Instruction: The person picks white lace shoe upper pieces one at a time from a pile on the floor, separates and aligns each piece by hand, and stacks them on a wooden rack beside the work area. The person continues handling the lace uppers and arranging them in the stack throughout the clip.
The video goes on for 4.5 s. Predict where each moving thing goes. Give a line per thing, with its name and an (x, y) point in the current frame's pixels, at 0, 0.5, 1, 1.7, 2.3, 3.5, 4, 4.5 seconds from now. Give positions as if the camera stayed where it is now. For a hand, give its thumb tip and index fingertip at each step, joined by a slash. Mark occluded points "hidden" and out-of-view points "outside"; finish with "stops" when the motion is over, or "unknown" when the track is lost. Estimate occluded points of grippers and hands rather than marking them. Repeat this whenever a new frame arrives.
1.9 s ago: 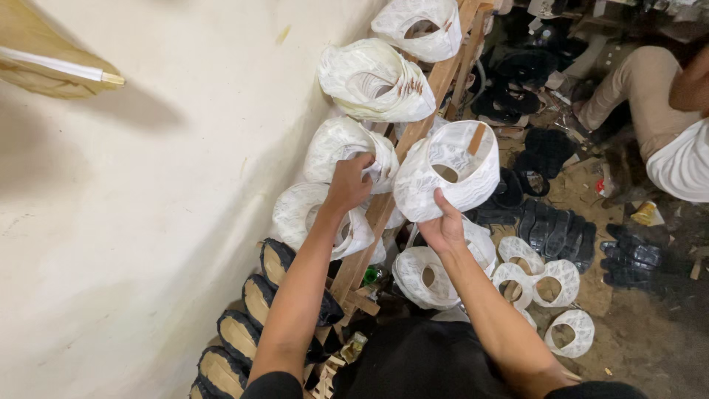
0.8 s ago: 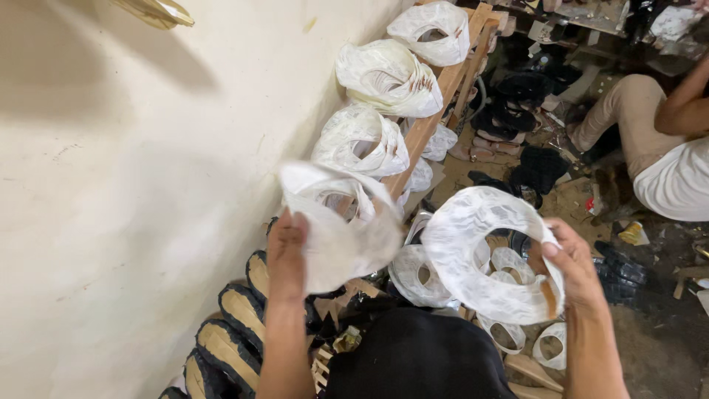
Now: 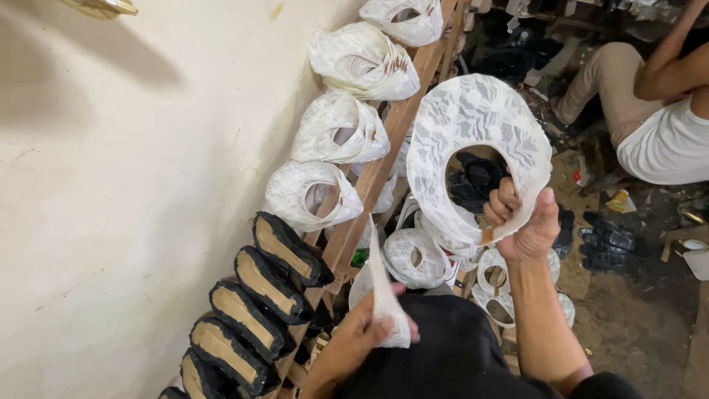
white lace shoe upper: (479, 158) (446, 164) (378, 162) (353, 151) (352, 153) (358, 160) (357, 159) (461, 125)
white lace shoe upper: (385, 294) (393, 221) (340, 201) (321, 203) (322, 200) (326, 209) (325, 208) (385, 255)
left hand: (388, 319)/(400, 302) (407, 244)/(420, 215) (369, 230)/(373, 216) (358, 236)/(361, 219) (355, 232)/(359, 217) (356, 235)/(356, 215) (356, 234)/(356, 213) (400, 288)/(394, 259)
right hand: (555, 192)/(508, 177) (518, 176)/(460, 174) (444, 218)/(443, 177) (400, 231)/(387, 213) (402, 232)/(389, 216) (405, 241)/(391, 225) (405, 243)/(392, 228) (454, 171)/(452, 161)

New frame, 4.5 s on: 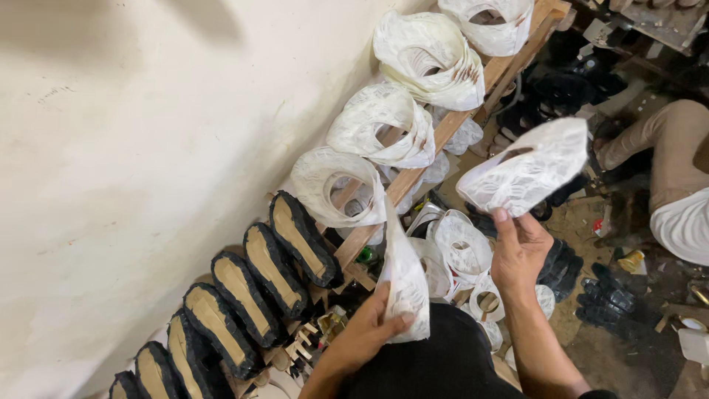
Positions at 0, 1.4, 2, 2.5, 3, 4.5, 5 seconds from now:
white lace shoe upper: (525, 168) (420, 55) (435, 61) stops
white lace shoe upper: (403, 279) (296, 202) (303, 171) (331, 142) (375, 128) (652, 108) hidden
left hand: (412, 320)/(411, 285) (320, 275)/(318, 258) (310, 254)/(319, 250) (337, 242)/(344, 234) (371, 239)/(376, 214) (373, 266)/(378, 249) (355, 264)/(359, 250)
right hand: (500, 213)/(500, 200) (438, 80)/(445, 75) (437, 106)/(436, 84) (392, 256)/(378, 229) (419, 233)/(407, 212) (621, 102)/(624, 80) unknown

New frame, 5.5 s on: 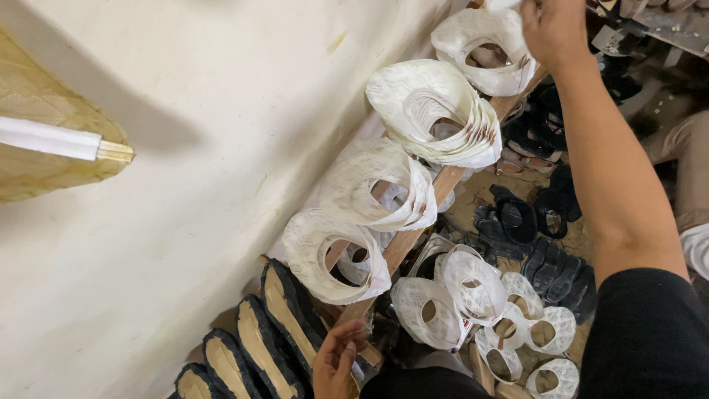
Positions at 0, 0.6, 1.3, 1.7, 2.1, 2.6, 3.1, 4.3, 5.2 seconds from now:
white lace shoe upper: hidden hidden (432, 307) (432, 307) (426, 312) (429, 321) (442, 334) (525, 325) (708, 378)
white lace shoe upper: hidden hidden hidden hidden hidden hidden (410, 326) (388, 363) (399, 380)
left hand: (351, 344)/(354, 324) (358, 347)/(365, 329) (393, 381)/(402, 363) outside/(408, 384) outside outside/(406, 392) (415, 359)/(389, 329) outside/(391, 375) outside

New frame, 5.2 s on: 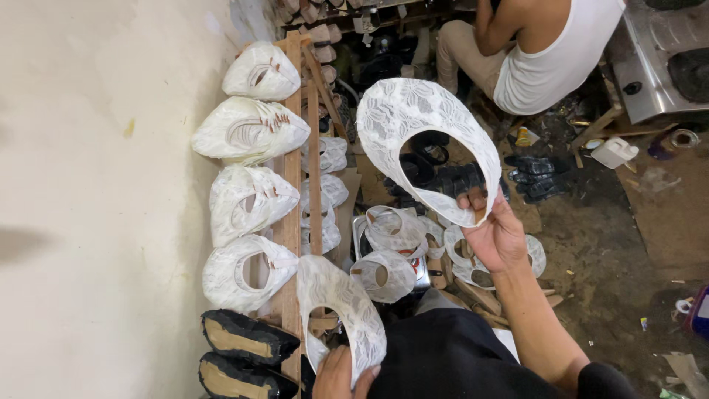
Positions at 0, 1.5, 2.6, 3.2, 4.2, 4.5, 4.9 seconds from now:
white lace shoe upper: (428, 146) (409, 135) (387, 127) (389, 159) (333, 169) (257, 196) (180, 313)
white lace shoe upper: (341, 316) (314, 216) (299, 223) (264, 253) (135, 343) (145, 363) (147, 393)
left hand: (374, 367)/(359, 338) (307, 304)/(300, 296) (294, 304)/(288, 299) (260, 320)/(257, 311) (223, 387)/(213, 379) outside/(221, 393) outside
right hand: (498, 199)/(487, 189) (470, 192)/(458, 195) (460, 175)/(446, 171) (456, 166)/(441, 154) (391, 162)/(383, 148) (326, 192)/(315, 171) (264, 286)/(257, 279)

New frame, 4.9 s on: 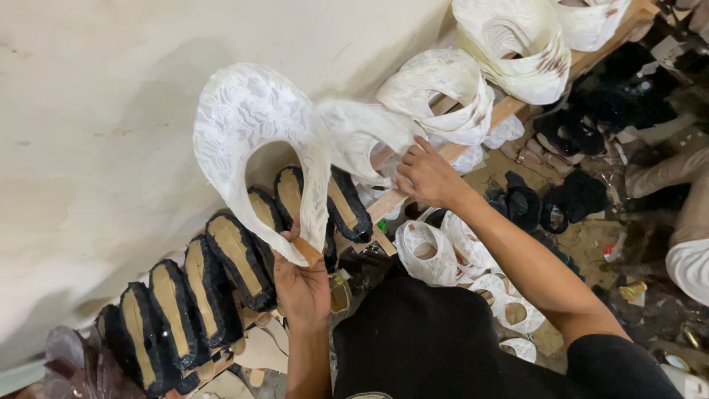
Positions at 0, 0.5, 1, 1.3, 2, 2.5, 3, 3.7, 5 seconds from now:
white lace shoe upper: (371, 139) (394, 137) (394, 137) (394, 137) (394, 137) (394, 137) (394, 137) hidden hidden
white lace shoe upper: (263, 155) (328, 134) (414, 131) (422, 133) (406, 138) (422, 141) (603, 135) (376, 146) (379, 147)
left hand: (287, 248)/(288, 234) (326, 224)/(333, 210) (382, 219)/(378, 191) (390, 223)/(392, 205) (391, 212)/(385, 190) (393, 214)/(398, 208) (393, 233)/(401, 219) (401, 235)/(403, 219) (400, 298)/(397, 309)
right hand: (396, 177)/(394, 166) (418, 185)/(414, 168) (448, 189)/(466, 156) (450, 184)/(467, 149) (470, 195)/(457, 174) (427, 230)/(425, 215) (487, 157)/(491, 140) (422, 147)/(417, 116) (456, 295)/(455, 288)

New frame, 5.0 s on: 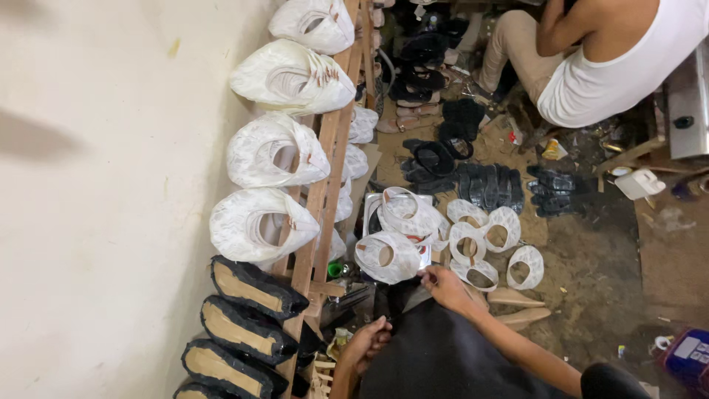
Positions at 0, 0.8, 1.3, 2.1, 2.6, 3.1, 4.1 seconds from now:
bunch of white lace uppers: (388, 256) (388, 256) (388, 256) (385, 242) (426, 277) (420, 343) (290, 265)
bunch of white lace uppers: (410, 214) (410, 214) (410, 214) (403, 201) (441, 209) (432, 256) (505, 163)
left hand: (386, 317)/(392, 326) (390, 369)/(391, 365) (387, 364)/(383, 354) (383, 261)/(374, 255) (365, 286)/(374, 275) (435, 380)/(414, 326) (285, 301)/(288, 260)
right hand: (421, 276)/(418, 270) (420, 276)/(425, 264) (419, 246)/(424, 220) (422, 229)/(413, 217) (457, 259)/(455, 239) (446, 331)/(440, 306) (498, 212)/(497, 196)

